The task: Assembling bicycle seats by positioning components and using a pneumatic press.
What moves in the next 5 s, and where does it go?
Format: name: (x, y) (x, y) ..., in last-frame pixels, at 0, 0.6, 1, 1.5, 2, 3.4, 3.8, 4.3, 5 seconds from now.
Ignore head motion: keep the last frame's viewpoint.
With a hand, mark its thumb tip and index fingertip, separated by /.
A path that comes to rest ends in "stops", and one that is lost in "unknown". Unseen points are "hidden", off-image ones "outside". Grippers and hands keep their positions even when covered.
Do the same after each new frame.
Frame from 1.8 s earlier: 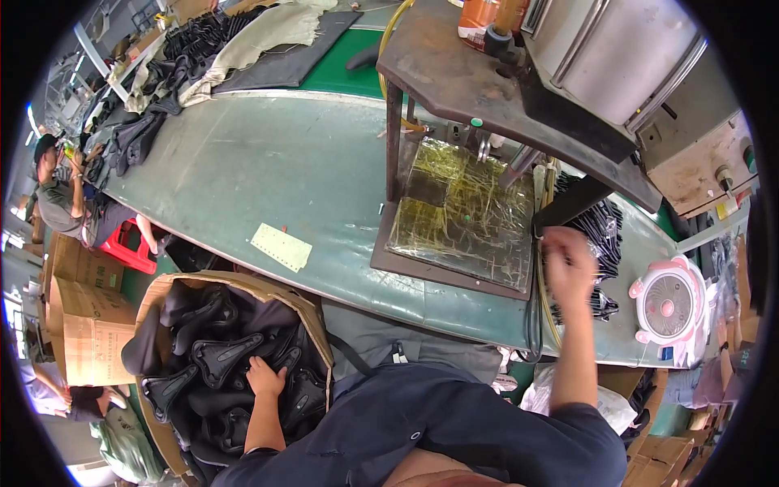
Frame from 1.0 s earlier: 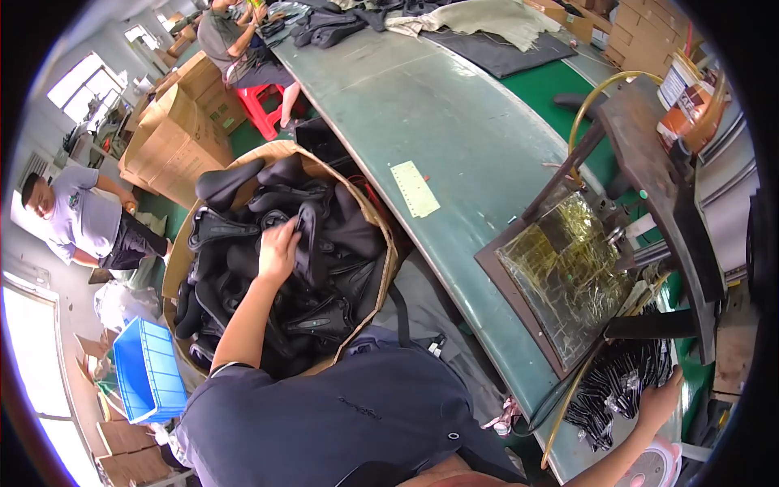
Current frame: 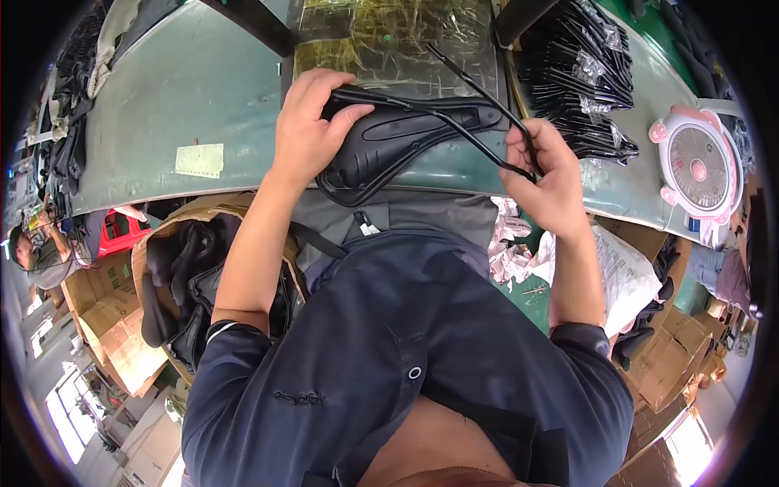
black bicycle saddle: (396, 136) (390, 149) (392, 151) (387, 146) (358, 148) (401, 59) (390, 27) (382, 53) hidden
black metal saddle rail: (487, 122) (414, 162) (400, 165) (395, 161) (371, 143) (405, 36) (390, 1) (385, 40) hidden
left hand: (361, 107)/(346, 80) (311, 102)/(326, 87) (313, 100)/(325, 90) (307, 102)/(324, 90) (323, 126)/(325, 97) (392, 72)/(375, 71) (376, 29)/(360, 23) (344, 55)/(334, 27) (228, 251)/(222, 257)
right hand: (501, 174)/(508, 131) (437, 153)/(438, 142) (425, 155)/(428, 143) (410, 144)/(413, 132) (371, 126)/(377, 116) (419, 81)/(433, 48) (400, 29)/(422, 1) (417, 31)/(428, 10) (205, 84)/(232, 41)

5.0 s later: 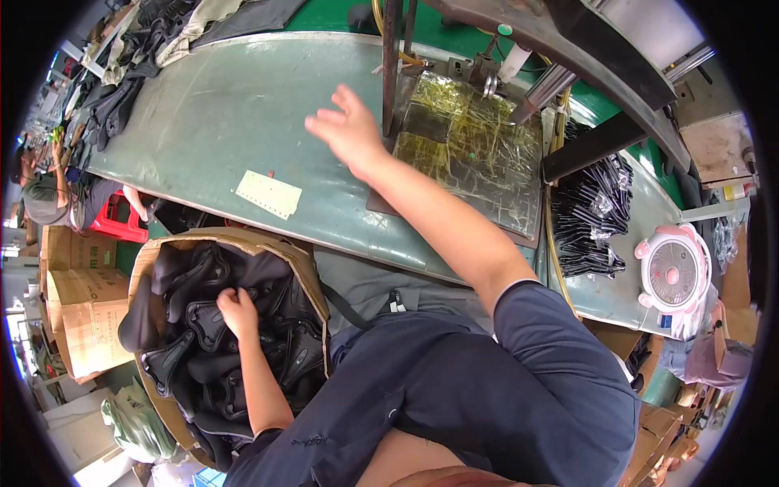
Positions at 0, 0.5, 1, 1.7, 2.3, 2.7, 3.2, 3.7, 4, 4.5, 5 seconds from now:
black bicycle saddle: (299, 351) hidden hidden (301, 333) (328, 215) (451, 221) (458, 241) (475, 249) (471, 253) stops
black metal saddle rail: hidden hidden hidden hidden hidden (601, 225) (624, 231) (490, 268) (466, 266) (466, 265) (456, 263)
left hand: (241, 290)/(232, 292) (274, 315)/(260, 296) (271, 314)/(261, 306) (293, 330)/(280, 325) (262, 215)/(287, 203) (403, 242)/(417, 258) (437, 215)/(448, 171) (426, 202)/(425, 179) (420, 198)/(429, 189) stops
right hand: (311, 125)/(339, 97) (584, 202)/(583, 190) (616, 227)/(617, 206) (618, 232)/(615, 204) (601, 231)/(600, 190) (613, 242)/(614, 202) (641, 242)/(636, 203) (496, 274)/(500, 253) (483, 266)/(483, 255) (480, 262)/(480, 253) (468, 260)/(471, 249)

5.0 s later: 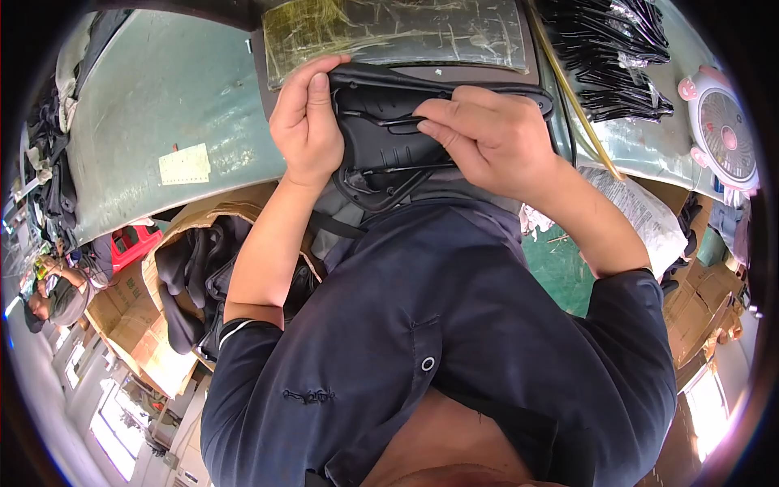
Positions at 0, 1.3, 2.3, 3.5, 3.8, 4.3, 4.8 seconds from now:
black bicycle saddle: (402, 128) outside (386, 105) outside outside outside (198, 127)
black metal saddle rail: (408, 144) outside (394, 88) outside outside outside hidden
left hand: (320, 74)/(333, 61) (364, 15)/(344, 24) (350, 101)/(325, 99) outside outside (349, 1)/outside (178, 239)/(189, 223)
right hand: (427, 132)/(424, 115) (403, 27)/outside (414, 108)/(400, 25) outside outside outside (233, 151)/(244, 96)

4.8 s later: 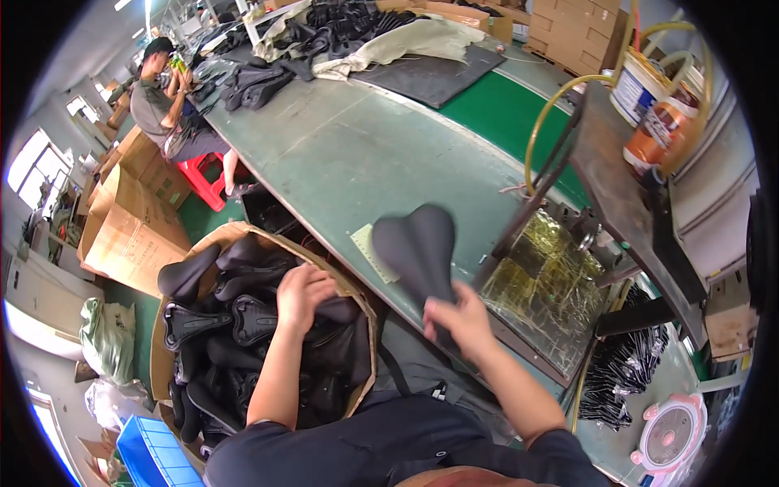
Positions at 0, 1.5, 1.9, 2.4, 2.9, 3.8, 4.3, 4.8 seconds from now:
black bicycle saddle: hidden hidden (284, 289) (516, 363) (502, 370) (512, 373) (553, 301) (551, 300)
black metal saddle rail: hidden hidden hidden (638, 400) (516, 381) (514, 378) (566, 288) (559, 289)
left hand: (305, 268)/(317, 272) (325, 349)/(328, 338) (279, 304)/(286, 282) (520, 340)/(528, 335) (503, 318)/(506, 312) (505, 349)/(513, 339) (548, 299)/(536, 297) (551, 290)/(550, 265)
right hand: (431, 300)/(448, 275) (628, 394)/(646, 377) (631, 391)/(638, 368) (627, 402)/(645, 385) (524, 384)/(529, 374) (522, 369)/(527, 360) (555, 310)/(569, 303) (562, 299)/(593, 290)

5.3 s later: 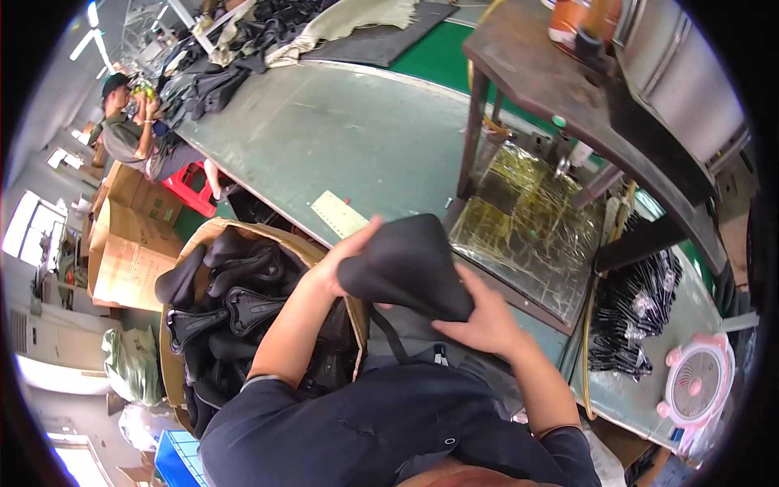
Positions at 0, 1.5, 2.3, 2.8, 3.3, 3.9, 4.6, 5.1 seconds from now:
black bicycle saddle: hidden (251, 363) (301, 237) (503, 294) (512, 311) (503, 317) (503, 321) (493, 324)
black metal saddle rail: hidden hidden (629, 332) (572, 331) (529, 333) (512, 331) (519, 333) (500, 331)
left hand: (373, 224)/(404, 240) (279, 415)/(273, 385) (295, 296)/(286, 265) (493, 294)/(521, 256) (509, 281)/(513, 260) (486, 260)/(492, 257) (489, 262)/(495, 262) (487, 263)/(494, 265)
right hand: (438, 321)/(453, 261) (655, 337)/(659, 311) (615, 345)/(635, 312) (582, 374)/(612, 338) (543, 335)/(549, 319) (526, 332)/(528, 318) (530, 335)/(532, 322) (512, 329)/(515, 317)

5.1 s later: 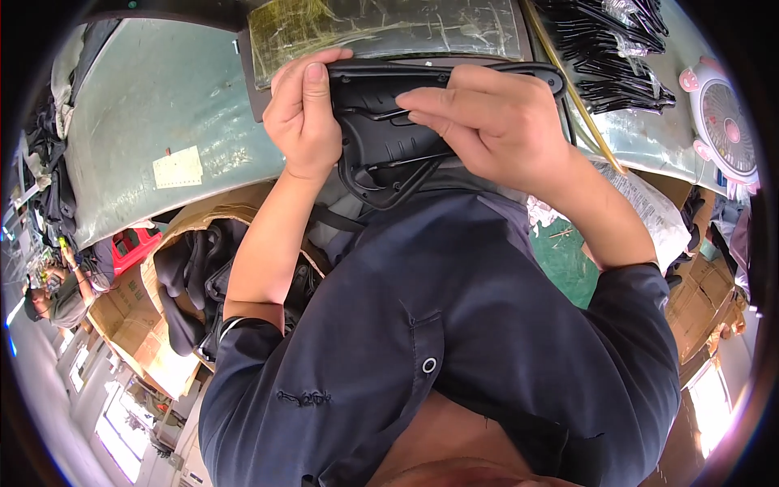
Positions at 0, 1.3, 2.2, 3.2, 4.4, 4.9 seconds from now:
black bicycle saddle: (402, 124) outside (231, 159) hidden hidden hidden
black metal saddle rail: (408, 136) outside hidden hidden hidden hidden
black bicycle saddle: hidden hidden hidden hidden (375, 95) (397, 87)
left hand: (319, 63)/(337, 54) outside (201, 170)/(201, 128) (283, 227)/(274, 225) (347, 63)/(331, 27) (297, 55)/(302, 38)
right hand: (426, 119)/(415, 102) outside (342, 188)/(286, 109) (651, 45)/(647, 17) (679, 74)/(685, 45) (466, 110)/(454, 79)

